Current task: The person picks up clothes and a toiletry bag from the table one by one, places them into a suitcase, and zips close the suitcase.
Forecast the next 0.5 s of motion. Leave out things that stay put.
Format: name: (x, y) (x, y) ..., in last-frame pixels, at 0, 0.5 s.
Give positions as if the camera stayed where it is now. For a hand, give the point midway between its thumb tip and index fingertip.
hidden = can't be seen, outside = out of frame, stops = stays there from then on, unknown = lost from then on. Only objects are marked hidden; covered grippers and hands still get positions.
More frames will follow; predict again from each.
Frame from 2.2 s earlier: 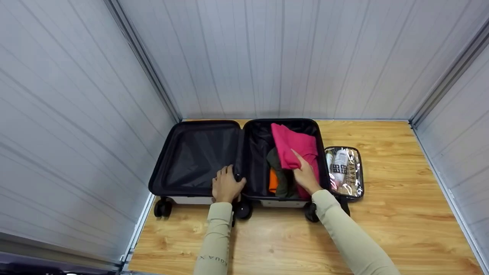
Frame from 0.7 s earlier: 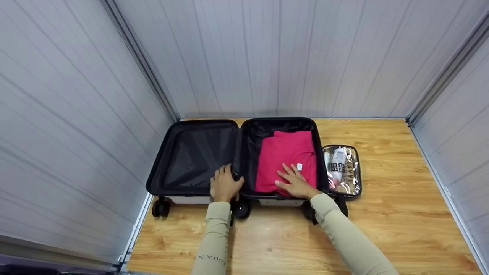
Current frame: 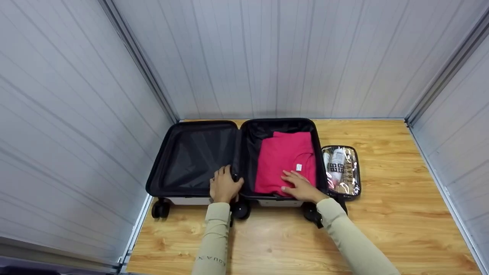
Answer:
right hand: (280, 181) (299, 169)

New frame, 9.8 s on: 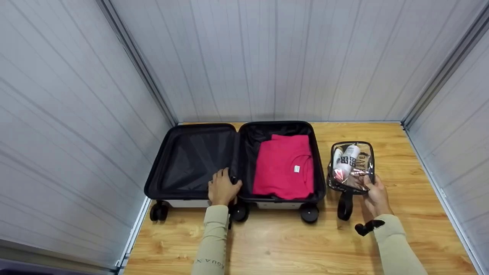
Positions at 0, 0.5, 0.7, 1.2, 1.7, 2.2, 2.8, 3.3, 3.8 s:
clear toiletry bag: (351, 167) (351, 165) (350, 164) (350, 162) (348, 158) (347, 157) (343, 155) (340, 154) (336, 154)
right hand: (362, 172) (361, 171) (361, 171) (361, 167) (360, 164) (359, 162) (355, 161) (352, 159) (348, 158)

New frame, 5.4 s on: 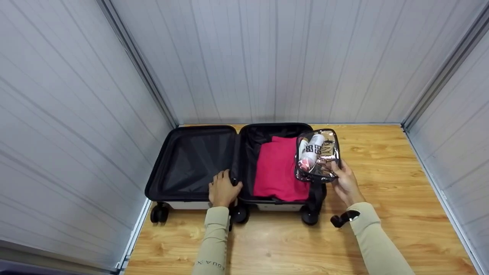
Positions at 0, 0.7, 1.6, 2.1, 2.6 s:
clear toiletry bag: hidden (312, 154) (303, 154) (299, 152) (294, 151)

